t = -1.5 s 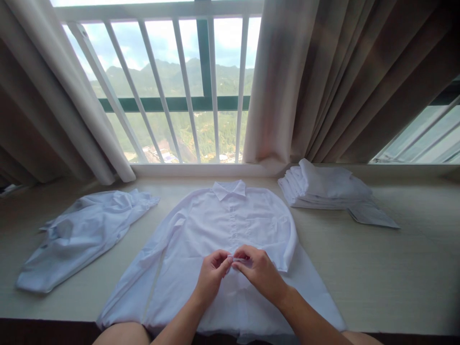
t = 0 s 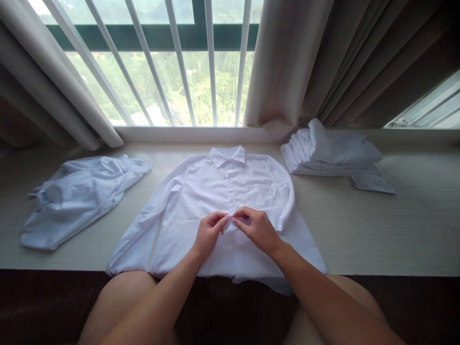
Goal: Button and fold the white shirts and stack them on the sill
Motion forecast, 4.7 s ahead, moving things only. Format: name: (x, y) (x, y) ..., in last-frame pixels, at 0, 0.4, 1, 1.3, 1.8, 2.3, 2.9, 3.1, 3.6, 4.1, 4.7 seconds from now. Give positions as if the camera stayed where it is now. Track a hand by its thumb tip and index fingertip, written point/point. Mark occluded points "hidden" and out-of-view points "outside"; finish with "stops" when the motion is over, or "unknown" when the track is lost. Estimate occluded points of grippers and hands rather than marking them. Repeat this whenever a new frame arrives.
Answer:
left hand: (230, 218)/(230, 220) (229, 218)/(232, 218) (228, 217)/(233, 216) (228, 217)/(232, 217) (227, 217)/(232, 219) (233, 221)/(232, 218) (233, 223)/(232, 220) (232, 225)/(230, 221) (231, 229)/(230, 224) stops

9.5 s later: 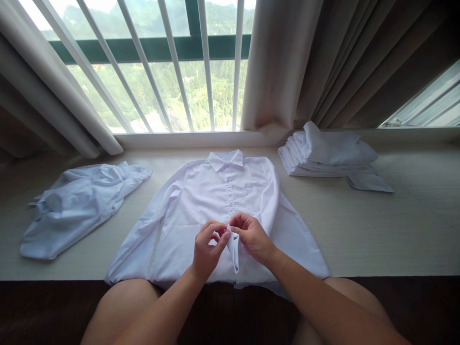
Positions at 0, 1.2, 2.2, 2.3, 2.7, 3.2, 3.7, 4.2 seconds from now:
left hand: (227, 232)/(229, 231) (225, 231)/(227, 229) (223, 230)/(228, 227) (223, 230)/(228, 227) (224, 229)/(228, 228) (227, 233)/(229, 229) (230, 237)/(230, 232) (234, 241)/(232, 234)

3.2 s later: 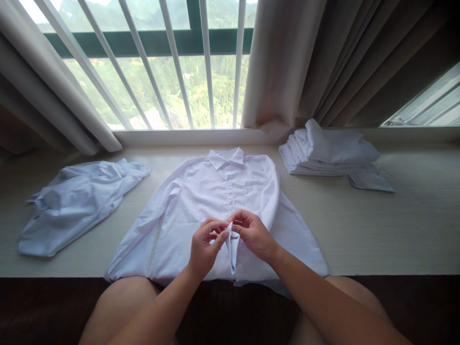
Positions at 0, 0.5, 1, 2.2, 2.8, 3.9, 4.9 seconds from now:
left hand: (227, 232)/(229, 227) (230, 236)/(229, 231) (234, 239)/(232, 233) (231, 238)/(230, 233) (225, 233)/(229, 232) (228, 237)/(231, 238) (233, 244)/(235, 239)
right hand: (231, 227)/(231, 224) (228, 231)/(231, 228) (230, 233)/(232, 229) (230, 232)/(231, 234) (230, 233)/(231, 235) (233, 241)/(228, 243) (239, 242)/(237, 244)

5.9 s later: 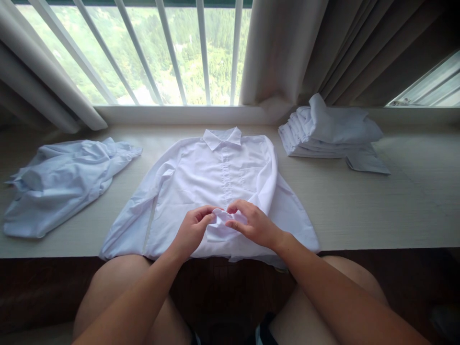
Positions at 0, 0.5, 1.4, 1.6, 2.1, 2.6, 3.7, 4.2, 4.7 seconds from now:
white long-sleeved collared shirt: (221, 194) (221, 195) (220, 193) (221, 194) (222, 194) (221, 195) (217, 204) (223, 210) (230, 198)
left hand: (217, 215)/(224, 213) (230, 231)/(222, 215) (217, 223)/(217, 228) (224, 227)/(219, 227) (213, 215)/(198, 225) (203, 207)/(195, 213) (129, 235)/(113, 232) (122, 216)/(132, 218) (222, 220)/(219, 210)
right hand: (225, 223)/(228, 216) (231, 220)/(237, 220) (228, 222)/(233, 218) (227, 224)/(226, 217) (237, 208)/(236, 211) (250, 197)/(246, 200) (263, 193)/(257, 181) (208, 250)/(202, 232) unknown

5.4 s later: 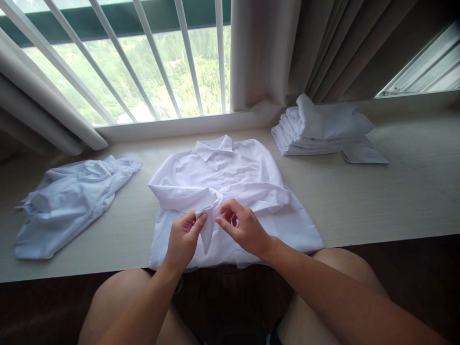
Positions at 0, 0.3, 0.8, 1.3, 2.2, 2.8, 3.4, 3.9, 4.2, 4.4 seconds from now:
white long-sleeved collared shirt: (226, 201) (228, 207) (231, 209) (230, 205) stops
left hand: (206, 216)/(211, 219) (215, 223)/(218, 223) (223, 226)/(222, 222) (211, 216)/(209, 214) (216, 222)/(218, 219) (216, 224)/(221, 223) (215, 222)/(217, 230) (213, 218)/(214, 220) (213, 217)/(216, 221) (216, 219)/(218, 220)
right hand: (217, 220)/(221, 216) (211, 232)/(215, 227) (228, 226)/(226, 230) (229, 217)/(229, 221) (220, 220)/(219, 224) (218, 226)/(219, 225) (217, 228)/(219, 226) (219, 226)/(215, 221) stops

